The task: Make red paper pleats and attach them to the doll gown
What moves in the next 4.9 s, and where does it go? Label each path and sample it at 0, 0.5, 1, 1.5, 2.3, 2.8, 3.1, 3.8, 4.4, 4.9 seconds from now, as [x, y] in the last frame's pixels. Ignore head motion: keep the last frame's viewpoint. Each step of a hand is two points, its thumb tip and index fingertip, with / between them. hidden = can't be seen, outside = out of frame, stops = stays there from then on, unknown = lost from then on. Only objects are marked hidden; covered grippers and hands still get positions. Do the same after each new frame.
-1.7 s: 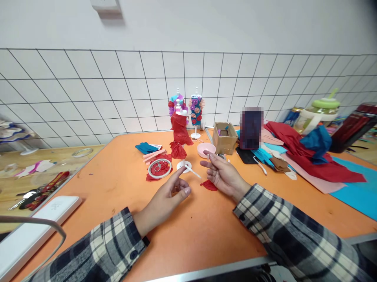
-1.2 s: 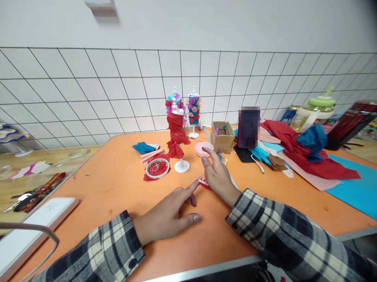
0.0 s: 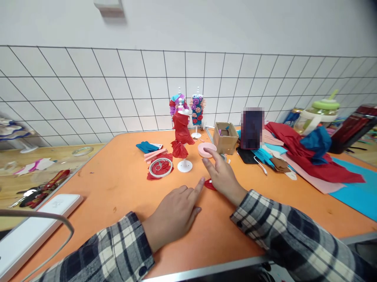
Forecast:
long white tape strip: hidden hidden hidden hidden [190, 184] [198, 181] [187, 176] [180, 173] [194, 182] [209, 179]
left hand: [198, 208]/[204, 182] [195, 209]/[201, 180] [197, 210]/[203, 181] [200, 190]/[203, 194] [198, 189]/[202, 195] [196, 192]/[203, 201] [182, 175]/[196, 170] [196, 188]/[186, 167] [203, 205]/[203, 181] [199, 199]/[192, 173]
right hand: [204, 157]/[204, 148] [229, 155]/[234, 138] [225, 158]/[221, 153] [195, 176]/[193, 162] [200, 176]/[198, 176] [203, 170]/[205, 173] [206, 168]/[204, 166] [198, 195]/[196, 196] [197, 177]/[195, 174] [220, 166]/[219, 168]

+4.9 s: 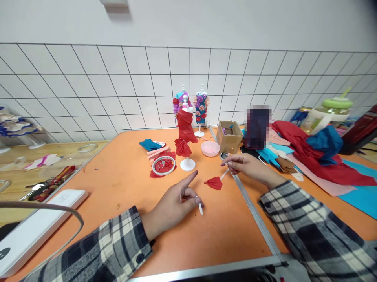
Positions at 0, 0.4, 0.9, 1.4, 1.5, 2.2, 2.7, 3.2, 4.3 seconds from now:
long white tape strip: [213, 178] [226, 176] [244, 174] stops
short white tape strip: [200, 208] [201, 213] [204, 192] [197, 185] [198, 186] [191, 179] [191, 176] [191, 180] [192, 181]
left hand: [202, 198]/[195, 171] [203, 203]/[195, 171] [199, 192]/[192, 167] [191, 184]/[188, 171] [191, 182]/[190, 172] [191, 182]/[195, 183] [191, 181]/[192, 184] [191, 180]/[193, 183] [195, 182]/[194, 185]
right hand: [224, 165]/[222, 167] [230, 173]/[232, 167] [234, 158]/[244, 161] [207, 187]/[203, 187] [208, 183]/[207, 185] [196, 180]/[193, 181] [195, 182]/[188, 181] [197, 182]/[189, 180] [197, 182]/[191, 182]

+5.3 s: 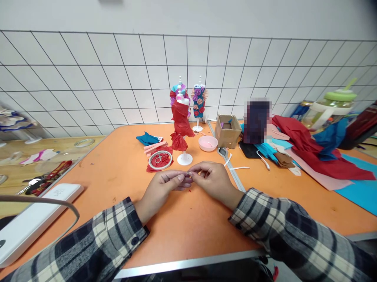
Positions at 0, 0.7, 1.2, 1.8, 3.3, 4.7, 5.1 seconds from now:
short white tape strip: [189, 174] [185, 175] [186, 176] [187, 179] [189, 178] [195, 162] [233, 121]
left hand: [187, 177]/[191, 177] [190, 178]/[190, 179] [190, 178]/[191, 181] [188, 182]/[189, 185] [191, 180]/[190, 183] [175, 168]/[177, 168] [178, 168]/[179, 171]
right hand: [191, 175]/[187, 174] [191, 177]/[185, 177] [190, 178]/[186, 175] [192, 179]/[190, 180] [192, 179]/[193, 178] [201, 164]/[202, 165] [236, 125]/[235, 124]

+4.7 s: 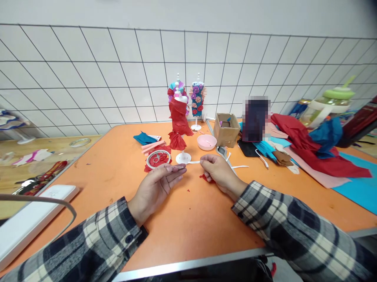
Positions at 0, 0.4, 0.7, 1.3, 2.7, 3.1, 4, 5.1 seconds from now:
short white tape strip: [194, 162] [231, 120] [226, 126] hidden hidden hidden hidden hidden
left hand: [173, 168]/[175, 169] [176, 169]/[177, 172] [180, 171]/[180, 174] [182, 174]/[182, 178] [181, 176]/[185, 176] [183, 176]/[184, 179] [190, 184]/[196, 180] [188, 181]/[190, 181]
right hand: [199, 164]/[200, 165] [234, 124]/[233, 124] [233, 129]/[228, 127] [234, 129]/[230, 127] [185, 181]/[182, 173] [193, 171]/[186, 172] [196, 173]/[189, 171] [208, 175]/[209, 140]

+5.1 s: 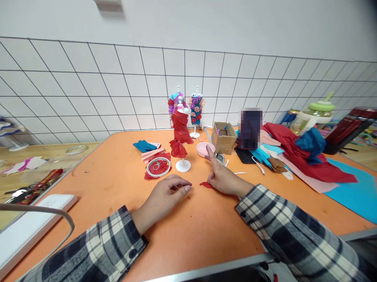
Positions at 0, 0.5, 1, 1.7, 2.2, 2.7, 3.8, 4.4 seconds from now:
red paper pleat: [206, 185] [190, 178] [188, 184] [188, 190] [186, 194] [186, 195] [184, 192] [182, 199]
left hand: [190, 187]/[192, 188] [189, 180]/[190, 174] [188, 179]/[186, 178] [189, 182]/[188, 182] [192, 188]/[190, 188] [192, 188]/[191, 188] [188, 183]/[189, 184] [190, 188]/[190, 186]
right hand: [208, 181]/[209, 147] [194, 176]/[215, 147] [192, 180]/[209, 148] [200, 171]/[198, 161] [188, 190]/[194, 186] [188, 186]/[192, 184] [192, 186]/[192, 182] [195, 187]/[188, 187]

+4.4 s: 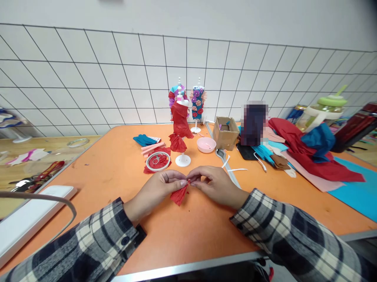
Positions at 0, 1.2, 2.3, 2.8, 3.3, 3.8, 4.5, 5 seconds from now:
red paper pleat: [180, 193] [179, 196] [176, 193] [180, 197] [182, 181] [186, 184] [188, 182] [191, 175]
left hand: [189, 182]/[188, 181] [188, 197]/[192, 198] [186, 181]/[186, 184] [189, 185]/[188, 187] [180, 171]/[189, 176] [187, 177]/[186, 182] [189, 183]/[185, 178] [173, 166]/[169, 160]
right hand: [193, 182]/[187, 181] [192, 189]/[192, 191] [203, 186]/[196, 189] [192, 186]/[184, 175] [194, 179]/[193, 181] [196, 171]/[189, 164] [193, 178]/[189, 176] [194, 165]/[192, 166]

